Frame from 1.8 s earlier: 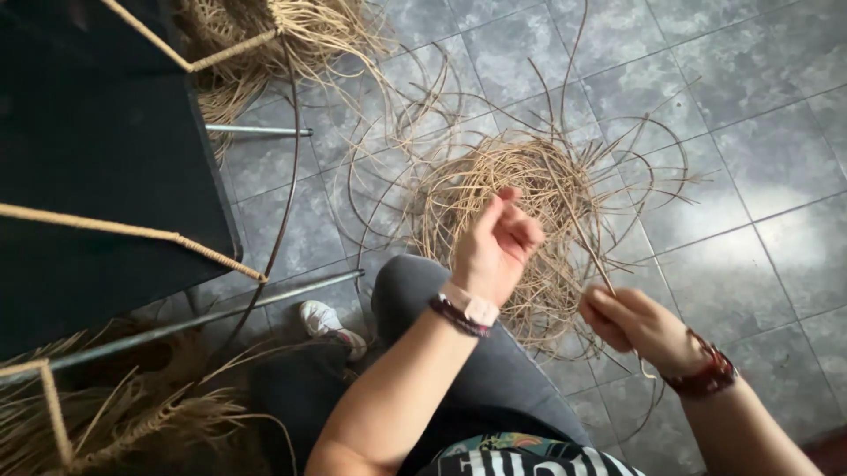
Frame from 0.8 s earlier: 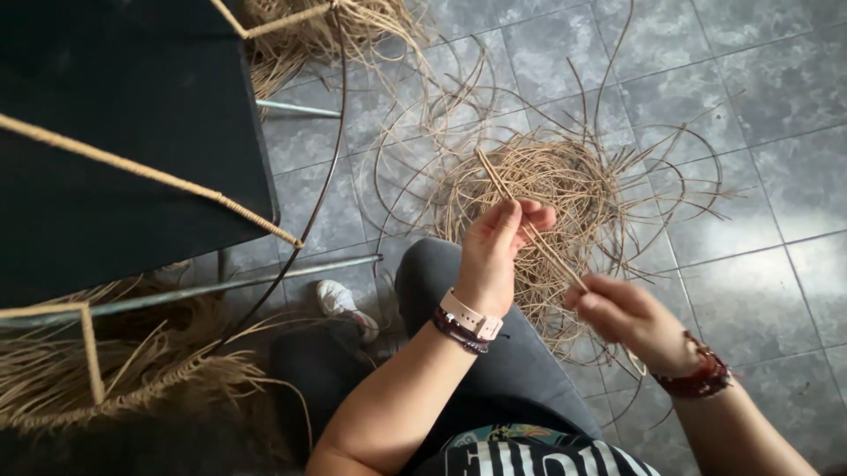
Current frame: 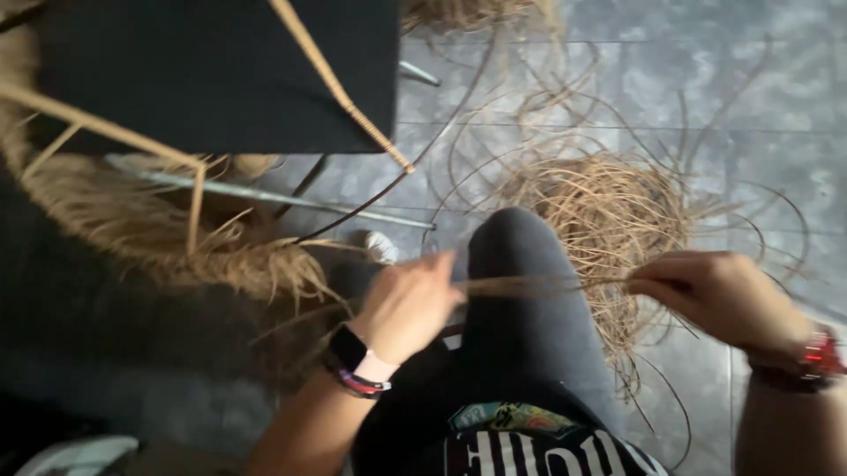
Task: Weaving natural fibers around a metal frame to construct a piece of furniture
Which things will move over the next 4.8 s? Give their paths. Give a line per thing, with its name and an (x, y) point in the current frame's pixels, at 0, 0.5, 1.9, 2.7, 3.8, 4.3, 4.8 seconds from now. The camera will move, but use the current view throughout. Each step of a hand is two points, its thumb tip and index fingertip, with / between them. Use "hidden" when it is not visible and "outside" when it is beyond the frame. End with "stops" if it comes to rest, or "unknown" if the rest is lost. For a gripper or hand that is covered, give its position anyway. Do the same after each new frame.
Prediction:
tan fiber strand: (529, 284) (449, 280) (396, 267) (377, 219) (379, 221) (383, 234) (383, 243)
left hand: (468, 295)/(453, 271) (387, 327)/(363, 306) (316, 308)/(309, 326) (379, 230)/(364, 222) (391, 251)/(387, 248) (401, 266)/(406, 277) (415, 276)/(424, 289)
right hand: (631, 298)/(629, 294) (534, 267)/(546, 275) (495, 249)/(497, 253) (376, 216)/(369, 198) (395, 222)/(396, 235) (386, 238)/(389, 231) (386, 230)/(386, 234)

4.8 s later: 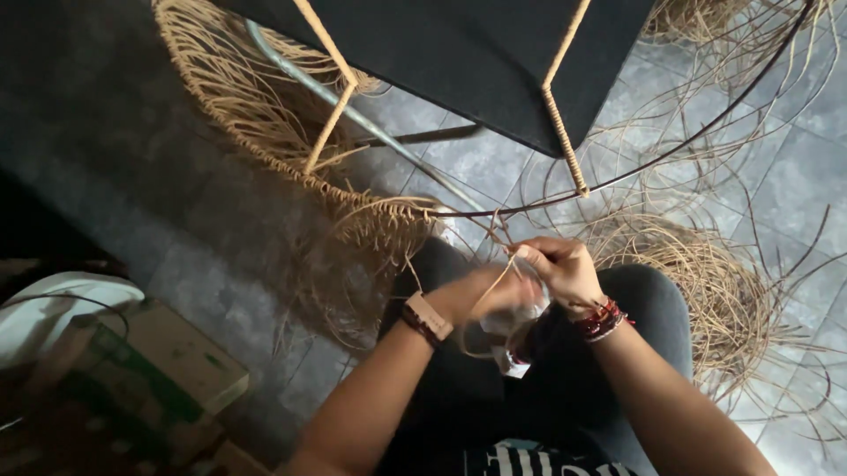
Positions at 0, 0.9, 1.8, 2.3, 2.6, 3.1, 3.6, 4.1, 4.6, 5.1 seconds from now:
tan fiber strand: (507, 258) (494, 250) (478, 251) (476, 251) (473, 254) (482, 227) (481, 242) (485, 255) (474, 239) (478, 240)
left hand: (531, 312)/(532, 328) (507, 297)/(503, 321) (493, 299)/(488, 319) (481, 296)/(470, 294) (448, 291)/(440, 276) (468, 193)/(473, 202) (427, 153)/(438, 192) (409, 149)/(427, 185) (442, 249)/(445, 289) (469, 259)/(471, 292)
right hand: (514, 245)/(510, 247) (506, 248)/(498, 251) (491, 250)/(484, 256) (492, 249)/(484, 250) (486, 261)/(477, 261) (501, 248)/(496, 240) (492, 267)/(497, 298) (495, 292)/(500, 320) (501, 290)/(491, 280) (479, 230)/(484, 227)

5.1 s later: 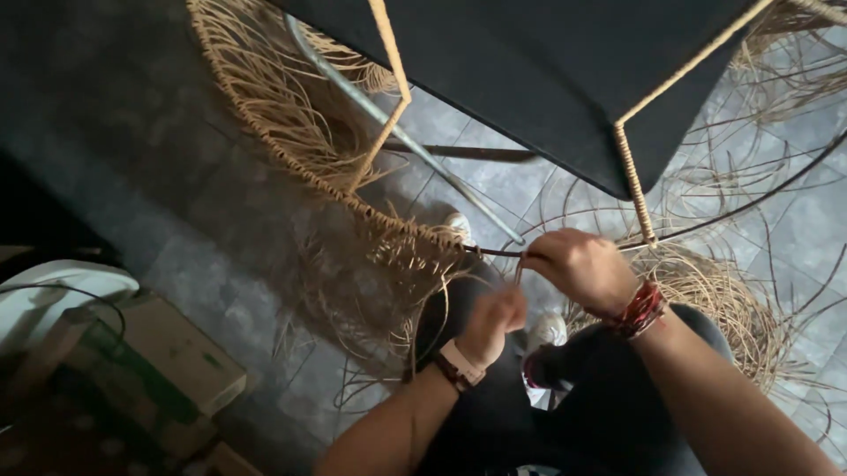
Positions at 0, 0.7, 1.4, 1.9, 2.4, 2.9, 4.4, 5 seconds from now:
tan fiber strand: hidden hidden hidden hidden (785, 435) outside outside outside
left hand: (510, 293)/(508, 326) (519, 333)/(548, 328) (779, 389)/(777, 381) (767, 380)/(763, 369) (816, 423)/(770, 443) outside outside outside
right hand: (520, 261)/(526, 257) (572, 313)/(573, 279) (718, 406)/(704, 397) (603, 415)/(620, 417) (792, 438)/(766, 451) outside outside outside

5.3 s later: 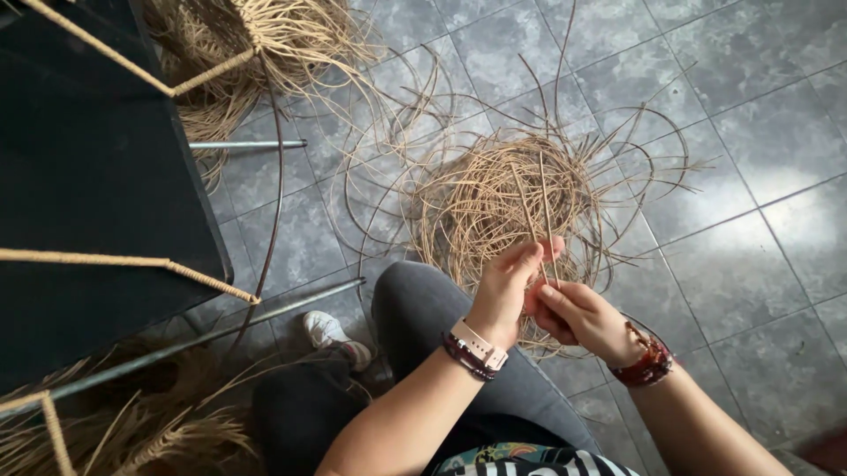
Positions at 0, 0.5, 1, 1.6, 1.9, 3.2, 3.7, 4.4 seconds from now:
tan fiber strand: (548, 258) (551, 301) (534, 284) (404, 340) (373, 389) (279, 416) (207, 386) (262, 368)
left hand: (539, 246)/(551, 240) (555, 303)/(546, 292) (438, 296)/(438, 300) (330, 408)/(310, 415) (350, 433)/(345, 443) (238, 473)/(247, 475) (213, 443)/(208, 427) (300, 412)/(296, 412)
right hand: (543, 286)/(535, 316) (555, 320)/(570, 339) (631, 297)/(642, 315) (524, 308)/(525, 304) (414, 370)/(423, 366) (325, 370)/(326, 369) (237, 358)/(234, 355) (294, 379)/(288, 383)

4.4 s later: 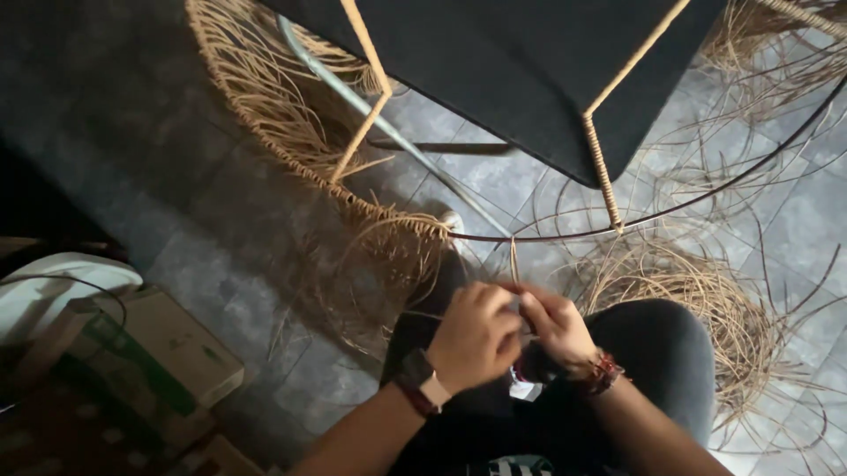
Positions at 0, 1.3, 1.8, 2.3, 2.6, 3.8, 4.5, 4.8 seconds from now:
tan fiber strand: (513, 262) (505, 273) (507, 269) (508, 282) (502, 284) (476, 271) (467, 259) (485, 258)
left hand: (516, 329)/(508, 323) (499, 299)/(511, 293) (505, 284)/(506, 288) (536, 356)/(531, 368) (540, 361)/(537, 376) (521, 379)/(505, 403) (438, 337)/(433, 321) (460, 250)/(470, 262)
right hand: (523, 297)/(506, 289) (509, 272)/(511, 271) (514, 277)/(512, 277) (520, 273)/(515, 273) (525, 271)/(515, 270) (515, 268)/(504, 271) (504, 272)/(491, 274) (492, 274)/(476, 279)

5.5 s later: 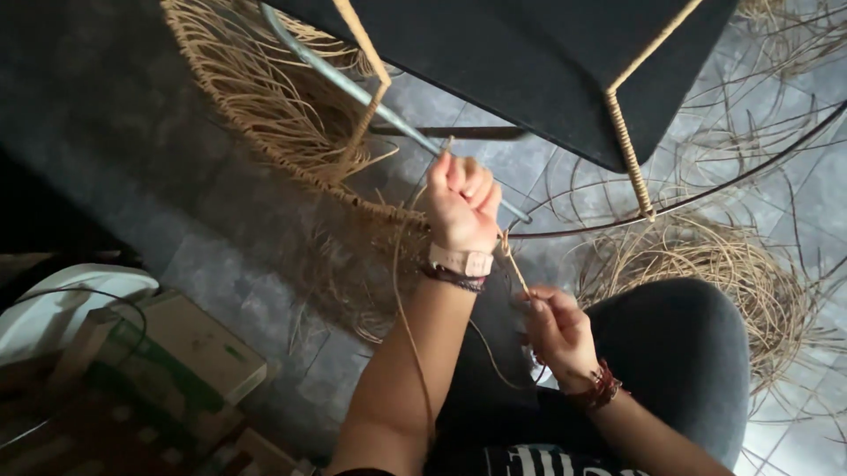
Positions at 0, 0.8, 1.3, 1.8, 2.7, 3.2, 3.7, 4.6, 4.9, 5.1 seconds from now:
tan fiber strand: (513, 264) (498, 261) (501, 264) (441, 242) hidden hidden hidden hidden hidden hidden
tan fiber strand: hidden hidden hidden hidden hidden hidden hidden (840, 393) outside outside
left hand: (451, 153)/(458, 195) (471, 292)/(480, 336) (503, 300)/(489, 329) (413, 274)/(430, 254) (765, 375)/(780, 378) (763, 291)/(766, 308) (768, 294)/(761, 289) outside outside outside
right hand: (538, 302)/(524, 296) (503, 338)/(497, 340) (511, 237)/(516, 233) (471, 234)/(473, 222) (719, 364)/(720, 328) (746, 336)/(734, 331) (709, 249)/(697, 247) (846, 448)/(837, 438) outside outside/(830, 475)

